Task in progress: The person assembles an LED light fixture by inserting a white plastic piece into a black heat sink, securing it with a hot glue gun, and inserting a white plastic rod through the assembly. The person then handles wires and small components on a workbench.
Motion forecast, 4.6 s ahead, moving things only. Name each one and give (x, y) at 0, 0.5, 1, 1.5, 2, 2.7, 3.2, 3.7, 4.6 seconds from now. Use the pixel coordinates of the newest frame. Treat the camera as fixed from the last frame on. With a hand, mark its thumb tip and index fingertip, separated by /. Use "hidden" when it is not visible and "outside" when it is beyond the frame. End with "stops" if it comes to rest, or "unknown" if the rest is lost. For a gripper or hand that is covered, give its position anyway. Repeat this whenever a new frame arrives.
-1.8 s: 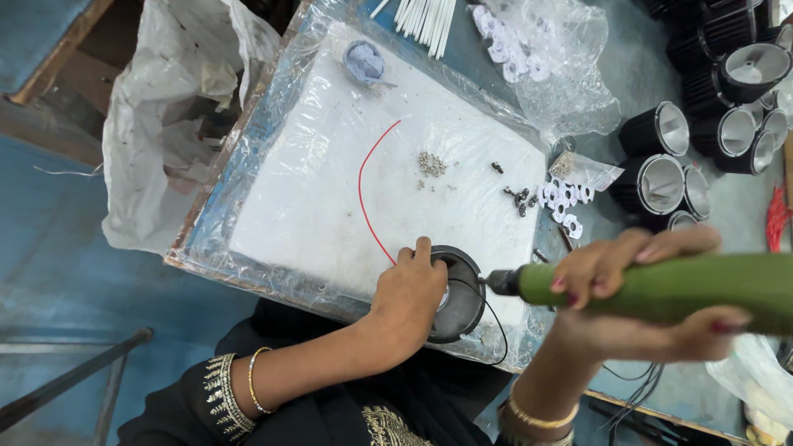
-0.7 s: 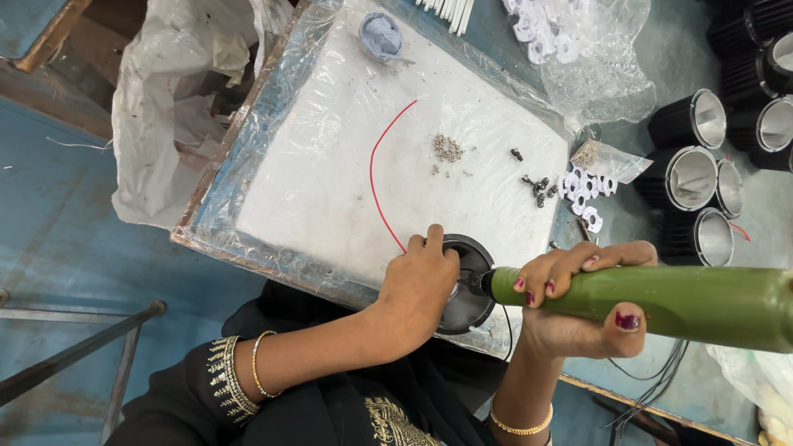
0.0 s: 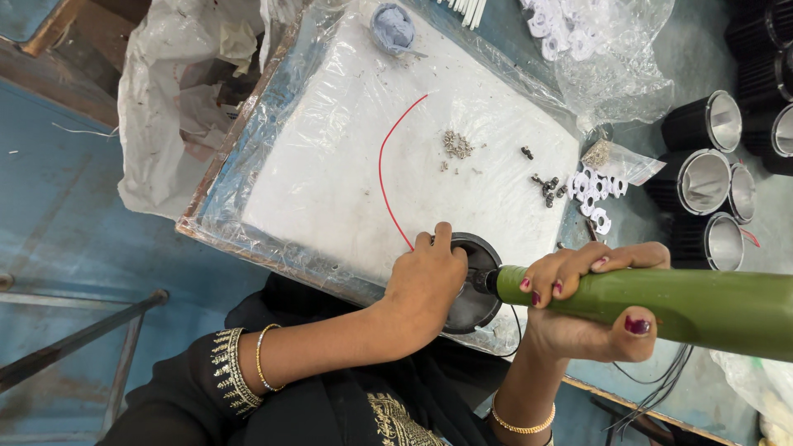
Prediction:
green electric screwdriver: (660, 301) (649, 315) (644, 310) (704, 294) (740, 280) (733, 287) stops
left hand: (436, 287)/(443, 268) (436, 286)/(443, 267) (433, 288)/(443, 267) (444, 263)/(450, 234) (429, 161)/(427, 154) (442, 268)/(447, 264) (423, 264)/(442, 260) (422, 264)/(441, 261) (453, 279)/(455, 266)
right hand: (647, 310)/(604, 267) (637, 341)/(598, 278) (617, 336)/(580, 278) outside/(690, 274) (752, 332)/(659, 249) (727, 339)/(639, 263) (712, 336)/(640, 258) (718, 332)/(643, 257) (750, 345)/(655, 258)

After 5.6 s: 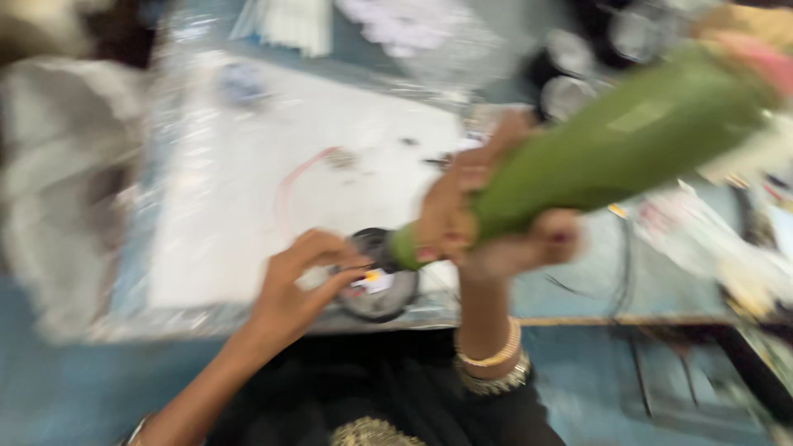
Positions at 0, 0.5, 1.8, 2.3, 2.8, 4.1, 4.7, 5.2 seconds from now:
green electric screwdriver: (582, 161) (393, 140) (462, 242) (452, 240) (443, 231) (554, 180) (550, 180) (542, 169)
left hand: (354, 277)/(350, 259) (303, 270)/(300, 245) (343, 288)/(367, 252) (344, 280)/(365, 257) (350, 287)/(366, 269) (375, 312)/(366, 272) (382, 334)/(371, 282) (381, 330)/(324, 266)
right hand: (537, 234)/(496, 190) (349, 221)/(358, 180) (438, 286)/(417, 232) (424, 285)/(408, 229) (405, 272)/(394, 227) (536, 226)/(480, 188) (547, 227)/(483, 190) (531, 210)/(489, 190)

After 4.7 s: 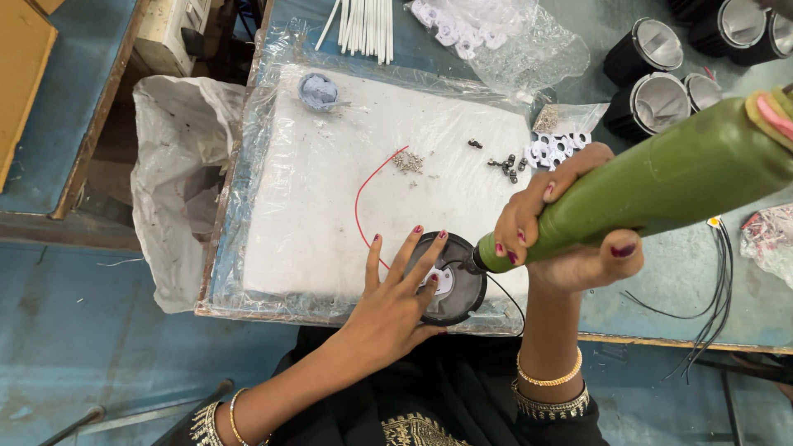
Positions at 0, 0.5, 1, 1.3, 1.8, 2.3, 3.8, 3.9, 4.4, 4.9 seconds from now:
green electric screwdriver: (638, 190) (628, 177) (591, 244) (578, 243) (579, 250) (580, 276) (615, 264) (616, 266) (604, 277) (606, 296)
black round heat sink with LED: (444, 279) (444, 279) (446, 279) (448, 280) (450, 281) (454, 283) stops
left hand: (441, 335)/(432, 283) (441, 331)/(389, 265) (445, 338)/(431, 230) (450, 335)/(437, 233) (454, 337)/(439, 233) (460, 339)/(439, 237) stops
right hand: (633, 240)/(558, 197) (615, 221)/(563, 197) (584, 282)/(515, 241) (581, 281)/(510, 240) (569, 281)/(528, 236) (498, 254)/(532, 245) (558, 256)/(574, 242) (559, 261)/(577, 244) (559, 280)/(574, 260) (535, 292)/(556, 268)

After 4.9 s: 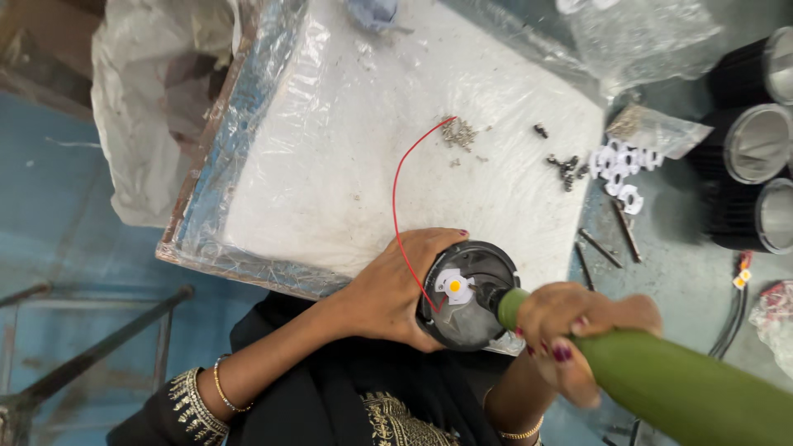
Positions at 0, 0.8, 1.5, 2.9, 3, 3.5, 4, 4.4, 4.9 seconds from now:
green electric screwdriver: (650, 375) outside outside outside outside outside outside outside hidden
black round heat sink with LED: (468, 295) (445, 266) (461, 288) (461, 288) (461, 288) (461, 288) (461, 288) (461, 288) (449, 274)
left hand: (449, 344)/(462, 236) (419, 314)/(428, 204) (561, 217)/(560, 180) (548, 252)/(535, 251) (544, 256)/(531, 254) (521, 301)/(504, 279) (539, 290)/(537, 250) (369, 234)/(382, 223) (445, 223)/(472, 209)
right hand: (563, 337)/(599, 321) (755, 80)/(754, 67) (729, 81)/outside (667, 165)/(687, 155) (653, 178)/(675, 161) (669, 252)/(680, 193) (750, 230)/(733, 173) (680, 262)/(726, 239) (465, 282)/(488, 252)

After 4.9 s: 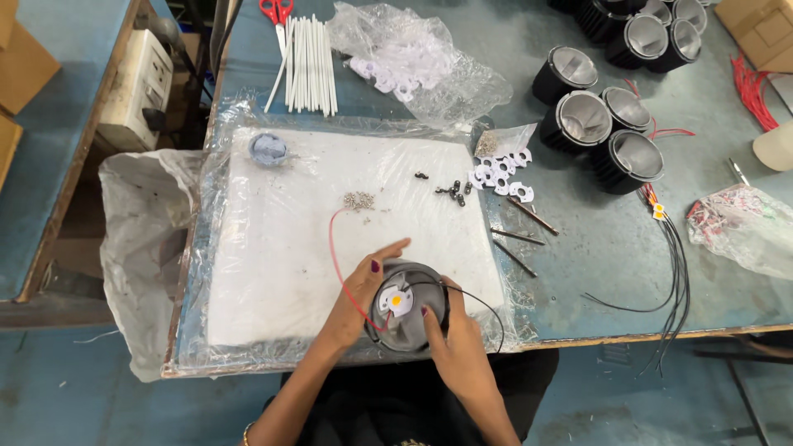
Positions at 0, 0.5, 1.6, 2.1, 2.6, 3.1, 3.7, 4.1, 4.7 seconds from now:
black round heat sink with LED: (406, 307) (398, 285) (400, 282) (410, 284) (385, 271) (335, 251) stops
black wire: (483, 304) (597, 269) (428, 332) (426, 340) (434, 283) stops
left hand: (379, 267)/(402, 250) (379, 263)/(383, 243) (390, 258)/(389, 238) (413, 265)/(409, 240) (357, 246)/(372, 228) (309, 225)/(324, 214) (306, 229)/(325, 214) stops
right hand: (428, 311)/(440, 280) (556, 274)/(530, 262) (438, 294)/(432, 320) (421, 271)/(418, 286) (401, 395)/(405, 380) (419, 316)/(438, 298) (409, 315)/(429, 295) (408, 317)/(427, 297) (382, 333)/(387, 310)

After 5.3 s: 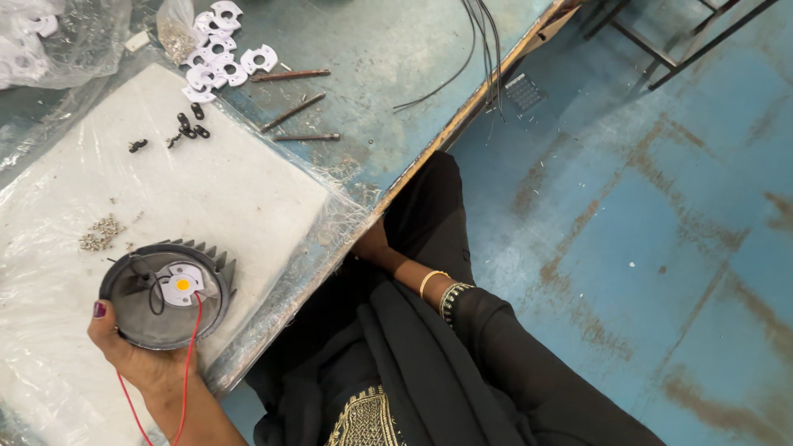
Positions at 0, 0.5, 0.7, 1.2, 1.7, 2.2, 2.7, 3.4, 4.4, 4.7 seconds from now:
black round heat sink with LED: (165, 295) (177, 295) (180, 296) (185, 295) (188, 292) (189, 291) (199, 293) (309, 287) (276, 246) (282, 241)
red wire: (182, 421) (182, 421) (182, 421) (182, 421) (182, 421) (182, 421) (182, 421) (182, 421) (281, 368) (281, 142)
black wire: (155, 295) (155, 295) (155, 295) (155, 295) (155, 295) (155, 295) (102, 299) (41, 303) (140, 175) (140, 175)
left hand: (100, 310)/(126, 274) (112, 306)/(148, 266) (115, 305)/(151, 263) (121, 303)/(158, 253) (120, 301)/(154, 258) (122, 301)/(158, 258) (136, 305)/(156, 253) outside (258, 263)/(245, 232) (254, 254)/(241, 224)
right hand: (337, 233)/(337, 211) (328, 271)/(322, 248) (332, 268)/(328, 242) (330, 254)/(318, 238) (328, 271)/(321, 253) (337, 268)/(323, 251) (335, 354)/(331, 341) (337, 262)/(319, 237) (306, 312)/(290, 305) (343, 156)/(338, 165)

